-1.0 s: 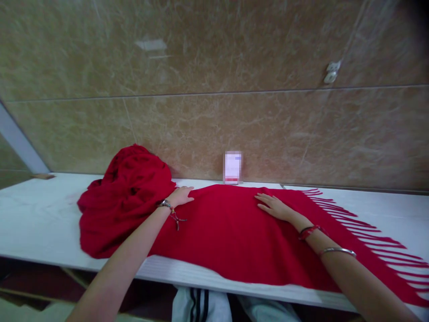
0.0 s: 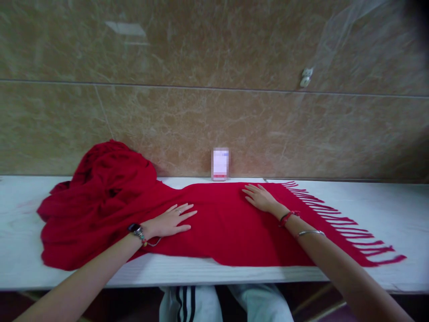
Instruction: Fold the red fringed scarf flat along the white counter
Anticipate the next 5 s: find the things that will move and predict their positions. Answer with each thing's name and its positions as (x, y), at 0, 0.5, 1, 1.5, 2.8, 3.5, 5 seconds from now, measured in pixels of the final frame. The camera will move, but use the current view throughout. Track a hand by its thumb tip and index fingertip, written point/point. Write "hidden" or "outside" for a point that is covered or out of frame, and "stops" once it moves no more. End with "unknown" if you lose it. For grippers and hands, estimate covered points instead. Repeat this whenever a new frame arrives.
red fringed scarf: (198, 222) (199, 216) (194, 218) (188, 215) (186, 228) (193, 228) (195, 229)
left hand: (189, 229)/(197, 214) (190, 223)/(198, 210) (184, 259)/(190, 238) (153, 236)/(177, 229) (183, 200)/(187, 196) (202, 203)/(201, 193) (199, 207)/(201, 197)
right hand: (246, 198)/(241, 192) (207, 236)/(198, 225) (210, 252)/(199, 241) (211, 264)/(194, 240) unknown

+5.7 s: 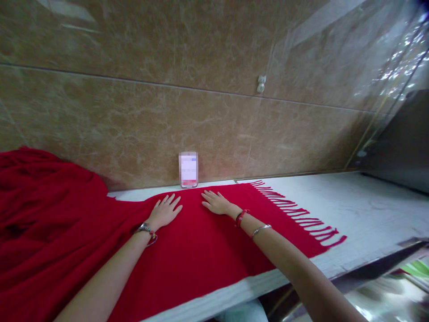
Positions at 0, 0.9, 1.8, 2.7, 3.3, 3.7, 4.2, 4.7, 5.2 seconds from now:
red fringed scarf: (171, 246) (175, 242) (174, 244) (172, 248) (174, 249) (176, 243) (174, 236) (175, 236) (176, 230)
right hand: (202, 203)/(201, 195) (218, 190)/(217, 183) (242, 188)/(240, 183) (197, 226)/(196, 210) (263, 207)/(256, 201) (197, 251)/(195, 226) (252, 228)/(245, 215) (237, 238)/(233, 218) (251, 247)/(243, 227)

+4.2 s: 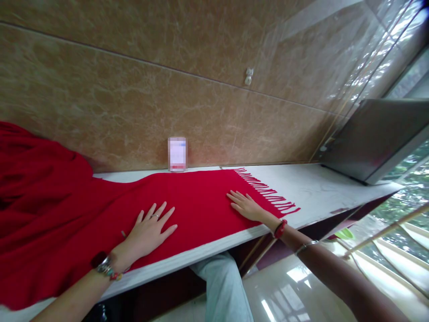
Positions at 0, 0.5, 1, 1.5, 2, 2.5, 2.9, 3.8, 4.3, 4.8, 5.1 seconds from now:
red fringed scarf: (164, 213) (166, 210) (166, 207) (165, 208) (166, 221) (166, 222) (161, 223) (151, 225) (145, 226) (142, 229) (140, 231)
right hand: (232, 204)/(227, 195) (219, 210)/(217, 196) (230, 218)/(224, 204) (264, 204)/(256, 201) (216, 199)/(211, 190) (249, 184)/(247, 179) (179, 193)/(177, 183) (180, 197)/(177, 189) (180, 197)/(177, 189) (183, 196)/(183, 187) (151, 192)/(151, 182)

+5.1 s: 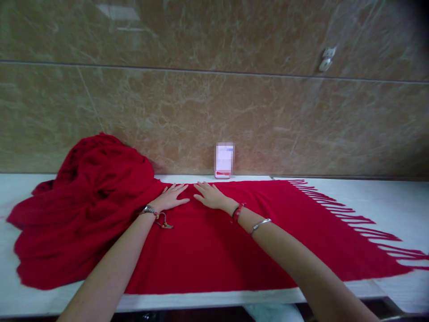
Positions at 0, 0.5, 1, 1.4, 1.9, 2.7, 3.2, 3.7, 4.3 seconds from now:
red fringed scarf: (188, 234) (188, 234) (191, 234) (195, 231) (196, 233) (198, 233) (196, 237) (196, 231) (200, 229)
left hand: (191, 200)/(189, 186) (189, 202)/(187, 188) (189, 200)/(187, 188) (200, 206)/(198, 195) (206, 215)/(205, 197) (209, 221)/(204, 201) (202, 223)/(199, 206) (203, 200)/(198, 191) (211, 190)/(203, 182)
right hand: (198, 196)/(198, 185) (243, 191)/(240, 187) unknown

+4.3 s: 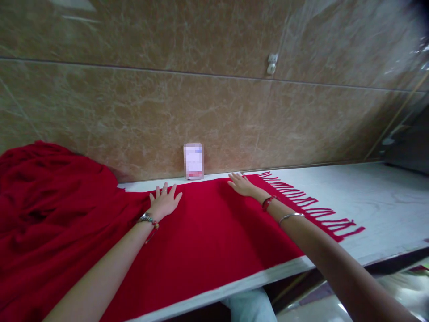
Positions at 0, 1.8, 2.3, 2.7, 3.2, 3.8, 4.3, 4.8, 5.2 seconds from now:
red fringed scarf: (171, 237) (173, 234) (173, 243) (169, 257) (179, 251) (174, 211) (175, 206) (177, 208) (176, 214)
left hand: (180, 195)/(174, 187) (158, 190)/(158, 190) (141, 195)/(142, 195) (116, 237)/(120, 231) (172, 244)/(175, 223) (175, 213)/(176, 199) (187, 219)/(191, 208) (176, 212)/(184, 207) (174, 205)/(178, 204)
right hand: (229, 185)/(227, 177) (251, 178)/(247, 176) (275, 180)/(271, 182) (311, 204)/(305, 207) (290, 223)/(277, 211) (244, 201)/(237, 193) (269, 199)/(260, 195) (277, 199)/(269, 200) (288, 186)/(281, 186)

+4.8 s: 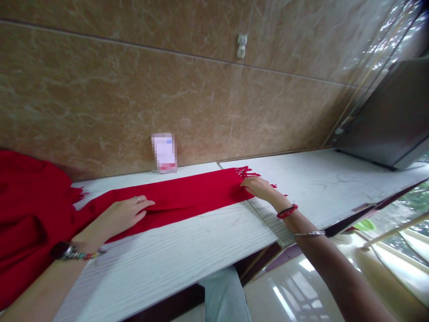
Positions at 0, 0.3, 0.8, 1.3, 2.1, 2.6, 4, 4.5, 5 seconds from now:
red fringed scarf: (144, 206) (141, 213) (143, 212) (144, 211) (138, 213) (136, 214) (85, 229) (80, 232) (81, 225)
left hand: (143, 210)/(154, 204) (138, 204)/(145, 202) (142, 218)/(146, 220) (143, 231)/(151, 235) (199, 205)/(204, 195) (203, 203)/(204, 192) (159, 221)/(168, 207) (185, 204)/(187, 193) (172, 208)/(174, 195)
right hand: (247, 187)/(240, 189) (255, 176)/(250, 175) (262, 186)/(255, 190) (262, 185)/(256, 191) (236, 189)/(229, 183) (249, 183)/(244, 179) (222, 192)/(216, 188) (203, 200)/(198, 203) (210, 194)/(206, 195)

